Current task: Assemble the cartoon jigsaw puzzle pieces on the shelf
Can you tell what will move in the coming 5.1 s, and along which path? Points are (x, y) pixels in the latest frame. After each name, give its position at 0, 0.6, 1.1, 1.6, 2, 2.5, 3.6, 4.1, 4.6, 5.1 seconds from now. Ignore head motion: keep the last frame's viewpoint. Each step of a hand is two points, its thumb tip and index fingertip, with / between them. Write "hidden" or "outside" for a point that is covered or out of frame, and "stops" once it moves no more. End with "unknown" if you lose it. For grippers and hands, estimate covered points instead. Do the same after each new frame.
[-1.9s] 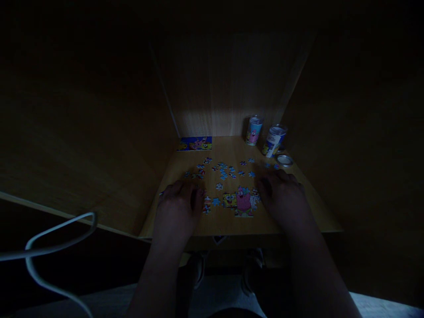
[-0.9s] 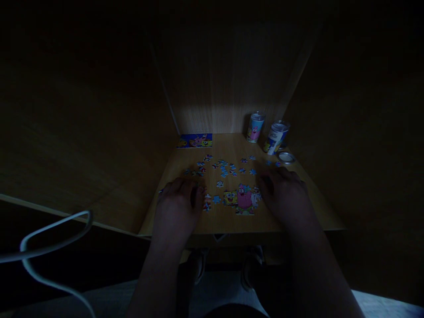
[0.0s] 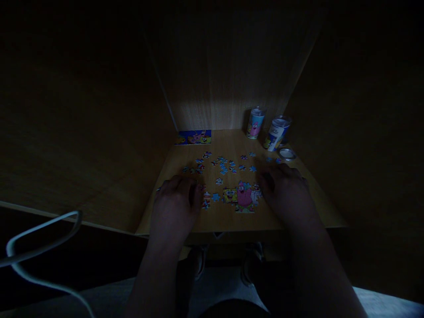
left hand: (199, 186)/(195, 191) (199, 187)/(195, 190) (198, 187)/(195, 191) (198, 186)/(195, 192) (198, 186)/(195, 191) (193, 187)/(194, 188) (171, 193)/(180, 181) (196, 187)/(197, 186) (198, 188)/(198, 189) (200, 187)/(194, 189)
right hand: (263, 177)/(264, 177) (264, 177)/(264, 176) (263, 177)/(264, 176) (266, 177)/(264, 177) (278, 176)/(270, 169) (282, 177)/(277, 172) (267, 176)/(269, 176) stops

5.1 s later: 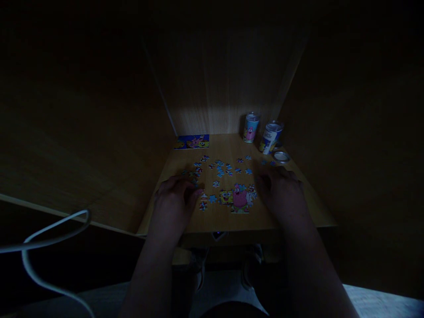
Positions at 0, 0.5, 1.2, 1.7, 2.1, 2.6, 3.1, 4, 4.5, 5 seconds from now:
small multicolored jigsaw piece: (201, 189) (201, 189) (247, 256) (259, 227) (264, 202) (264, 205) stops
left hand: (198, 190)/(193, 192) (198, 191)/(195, 192) (239, 251)/(233, 256) (240, 227)/(244, 231) (210, 201)/(212, 212) (258, 227)/(260, 215) (203, 199)/(199, 183) (218, 206)/(226, 201) (238, 214)/(242, 212) (237, 213)/(241, 210)
right hand: (261, 179)/(263, 178) (265, 178)/(262, 177) (262, 279)/(249, 261) (265, 229)/(263, 228) (272, 206)/(264, 208) (268, 195)/(263, 200) (286, 191)/(278, 189) (233, 191)/(227, 177) (255, 182)/(253, 186) (265, 184)/(266, 187)

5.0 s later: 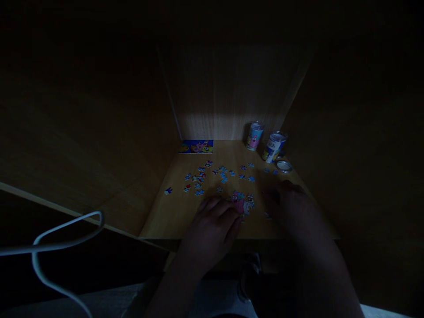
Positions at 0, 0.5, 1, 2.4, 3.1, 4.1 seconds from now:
small light blue jigsaw piece: (266, 193) (267, 188) (263, 193) (261, 189) (260, 184) (245, 184)
right hand: (268, 193)/(269, 195) (270, 193)/(266, 190) (268, 198)/(265, 199) (261, 192)/(261, 196) (260, 188)/(261, 188) (257, 189)/(253, 189)

